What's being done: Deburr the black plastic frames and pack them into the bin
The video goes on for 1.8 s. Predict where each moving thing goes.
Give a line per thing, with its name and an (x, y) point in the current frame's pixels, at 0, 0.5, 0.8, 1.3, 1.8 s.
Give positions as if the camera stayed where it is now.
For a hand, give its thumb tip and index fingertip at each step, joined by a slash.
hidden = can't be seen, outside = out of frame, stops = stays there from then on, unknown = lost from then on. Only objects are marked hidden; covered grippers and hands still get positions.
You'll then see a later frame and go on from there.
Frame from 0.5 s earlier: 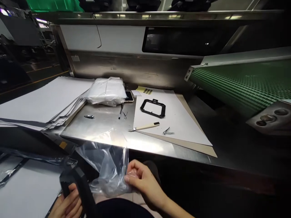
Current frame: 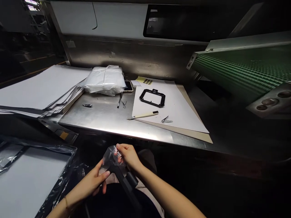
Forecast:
black plastic frame: (119, 180) (121, 177) (117, 172) (112, 173) (112, 178)
clear plastic bag: (113, 159) (121, 157) (117, 157) (117, 166) (112, 173)
left hand: (110, 169)/(109, 162) (114, 169)/(108, 154) (113, 162)/(113, 168) (109, 161)/(109, 169) (99, 166)/(97, 178)
right hand: (117, 143)/(116, 151) (123, 149)/(122, 161) (122, 158)/(122, 160) (115, 175)/(111, 179) (128, 186)/(126, 186)

